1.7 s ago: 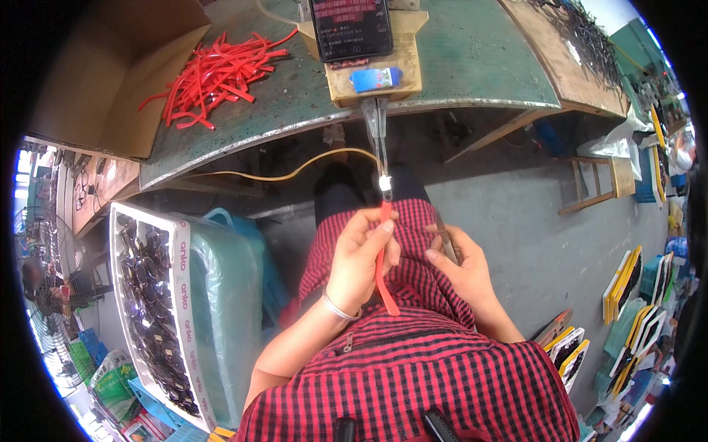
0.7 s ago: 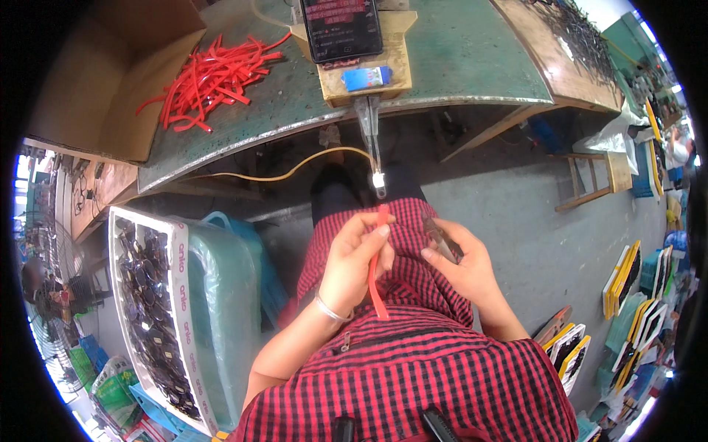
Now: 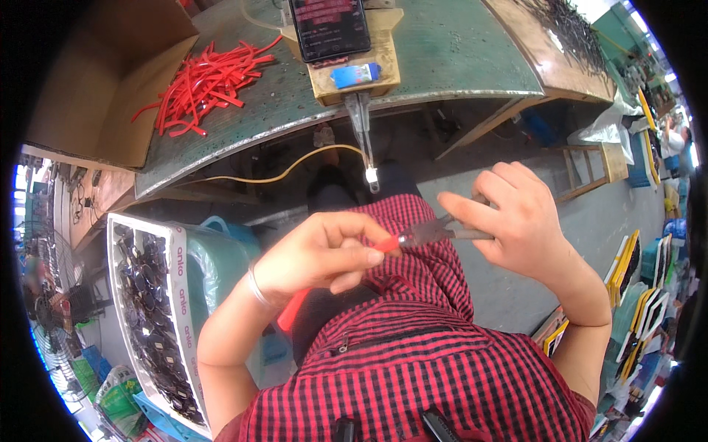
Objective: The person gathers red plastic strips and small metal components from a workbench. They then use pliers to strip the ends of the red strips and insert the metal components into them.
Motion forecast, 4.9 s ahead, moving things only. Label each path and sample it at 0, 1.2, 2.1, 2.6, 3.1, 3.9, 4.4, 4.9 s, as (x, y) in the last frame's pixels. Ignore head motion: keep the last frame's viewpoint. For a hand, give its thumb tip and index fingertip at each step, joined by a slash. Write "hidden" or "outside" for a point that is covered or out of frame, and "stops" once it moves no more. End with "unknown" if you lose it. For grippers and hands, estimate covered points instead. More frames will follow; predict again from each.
metal pliers: (434, 231) (433, 243) (427, 244) (422, 241) (422, 247) (453, 69) (441, 70) (427, 66)
small bunch of red plastic strips: (383, 246) (356, 271) (359, 273) (358, 271) (385, 244) hidden hidden hidden
left hand: (379, 258)/(390, 252) (392, 248)/(409, 239) (391, 248)/(411, 236) (387, 249)/(403, 237) (383, 257)/(404, 235) (235, 156)/(240, 151) unknown
right hand: (470, 231)/(453, 200) (407, 265)/(402, 235) (397, 268)/(390, 240) (405, 272)/(394, 257) (431, 286)/(392, 282) (462, 95)/(462, 89) (449, 95)/(451, 85) (439, 87)/(444, 87)

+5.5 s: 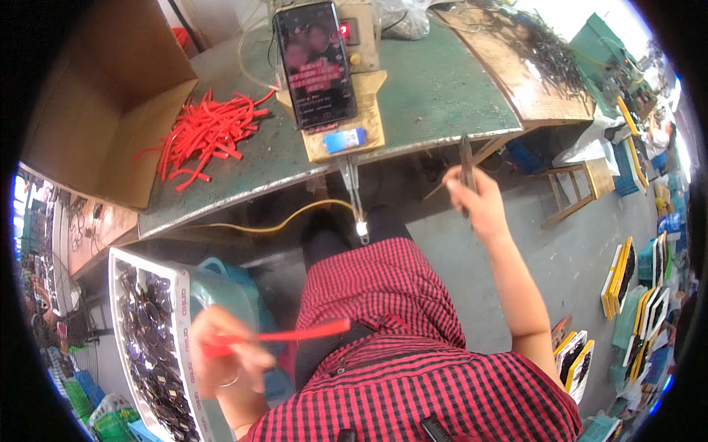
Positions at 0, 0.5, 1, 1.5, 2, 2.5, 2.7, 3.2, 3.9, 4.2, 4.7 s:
metal pliers: (467, 168) (405, 263) (406, 271) (383, 255) (393, 257) stops
small bunch of red plastic strips: (277, 335) (384, 292) (363, 282) (374, 299) (377, 288) stops
left hand: (216, 332)/(231, 324) (372, 254)/(380, 252) (365, 300)/(370, 289) (364, 269)/(368, 265) (368, 253)/(373, 249) stops
right hand: (448, 183)/(446, 180) (390, 279)/(390, 283) (407, 262)/(388, 272) (373, 274)/(373, 286) (377, 275)/(373, 283) stops

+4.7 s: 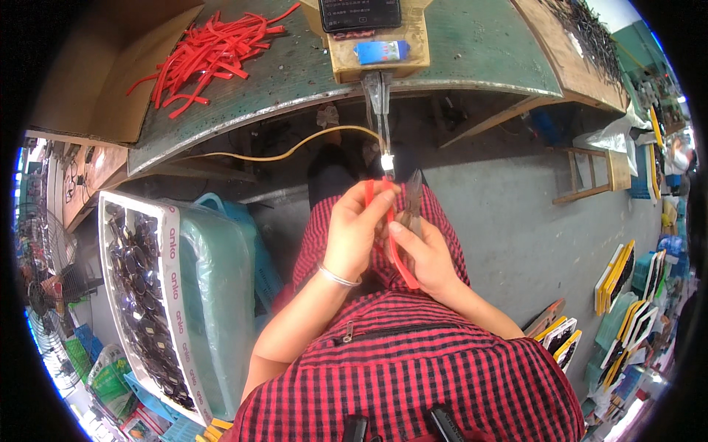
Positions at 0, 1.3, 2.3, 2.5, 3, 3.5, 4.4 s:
metal pliers: (413, 203) (471, 175) (423, 212) (428, 192) (412, 197) (487, 200) (435, 229)
small bunch of red plastic strips: (391, 238) (345, 269) (310, 260) (315, 265) (336, 261) (225, 175) (319, 236)
left hand: (387, 191)/(393, 189) (390, 241)/(394, 235) (335, 230)/(350, 203) (347, 240)/(361, 213) (366, 233)/(372, 216) (259, 154)/(254, 157) (318, 184)/(325, 167)
right hand: (394, 226)/(386, 227) (472, 193)/(474, 157) (422, 226)/(418, 174) (406, 231)/(399, 203) (379, 220)/(385, 202) (442, 222)/(443, 214) (426, 240)/(408, 229)

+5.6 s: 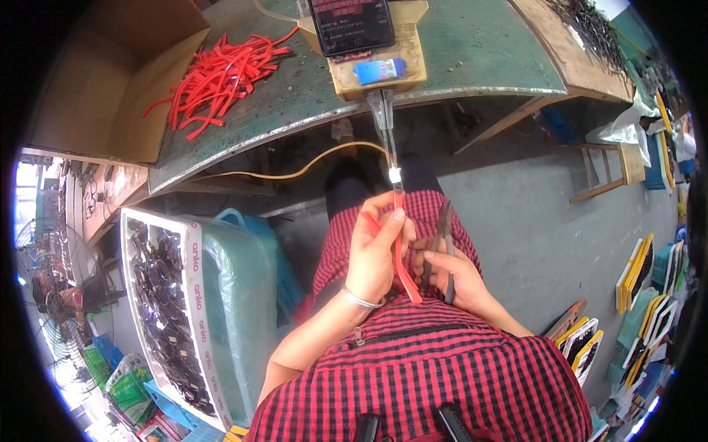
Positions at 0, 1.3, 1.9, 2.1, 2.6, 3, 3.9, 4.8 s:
metal pliers: (442, 241) (446, 237) (448, 246) (454, 250) (471, 215) (478, 88) (487, 223) (442, 242)
small bunch of red plastic strips: (397, 250) (343, 285) (337, 283) (344, 281) (344, 266) (313, 218) (218, 72) (384, 253)
left hand: (399, 211)/(400, 198) (391, 253)/(401, 242) (395, 269)/(408, 257) (398, 268)/(412, 254) (394, 234)/(406, 220) (340, 203)/(337, 202) (241, 71)/(235, 72) (394, 211)/(405, 206)
right hand: (429, 253)/(418, 245) (471, 247)/(455, 203) (473, 249)/(458, 218) (460, 268)/(447, 233) (472, 258)/(443, 235) (490, 104)/(494, 84) (472, 237)/(480, 215) (432, 259)/(438, 237)

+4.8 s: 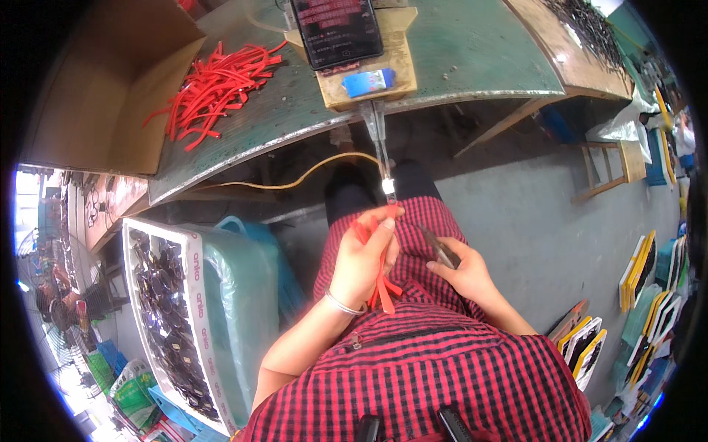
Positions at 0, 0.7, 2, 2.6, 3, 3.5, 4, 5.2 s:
metal pliers: (440, 249) (435, 255) (450, 264) (473, 230) (470, 98) (492, 156) (487, 213) (434, 245)
small bunch of red plastic strips: (381, 263) (387, 266) (344, 290) (345, 275) (321, 236) (213, 139) (209, 83) (388, 261)
left hand: (389, 222)/(400, 216) (390, 222)/(400, 215) (400, 280)/(412, 276) (396, 256)/(406, 245) (335, 215)/(338, 212) (230, 119)/(230, 112) (224, 72)/(226, 67) (397, 219)/(406, 210)
right hand: (430, 266)/(436, 244) (427, 272)/(433, 248) (473, 266)/(461, 241) (465, 269)/(446, 249) (483, 113)/(488, 95) (483, 176)/(494, 148) (471, 230)/(477, 208) (422, 262)/(428, 240)

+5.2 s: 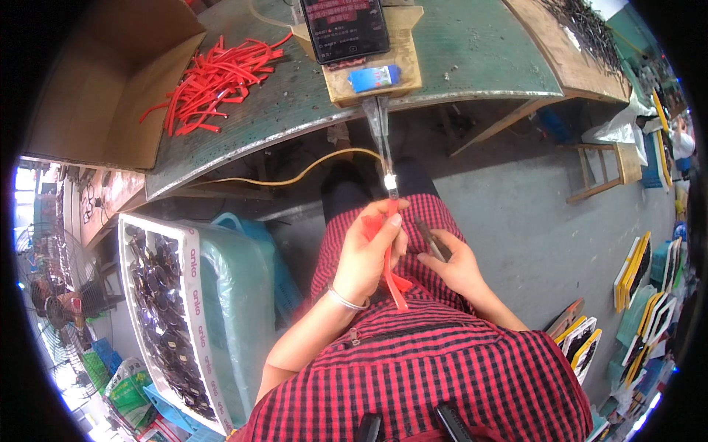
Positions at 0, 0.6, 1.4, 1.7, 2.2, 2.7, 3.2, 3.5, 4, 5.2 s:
metal pliers: (433, 242) (433, 244) (437, 251) (451, 257) (463, 227) (462, 234) (457, 240) (457, 240) (442, 236) (479, 98)
small bunch of red plastic strips: (388, 256) (387, 258) (341, 279) (346, 277) (363, 260) (383, 256) (386, 255) (386, 255) (348, 284) (211, 229)
left hand: (397, 215)/(406, 206) (398, 218)/(406, 209) (392, 272)/(407, 268) (402, 273)/(417, 268) (388, 225)/(398, 217) (395, 212)/(405, 201) (395, 213)/(405, 201) (396, 213)/(405, 202) (399, 257)/(409, 244) (232, 206)/(230, 202)
right hand: (421, 259)/(427, 236) (422, 259)/(428, 235) (461, 257)/(450, 233) (446, 280)/(437, 248) (445, 247)/(446, 216) (446, 253)/(446, 230) (441, 257)/(441, 233) (440, 257)/(443, 231) (460, 250)/(458, 214) (484, 111)/(491, 93)

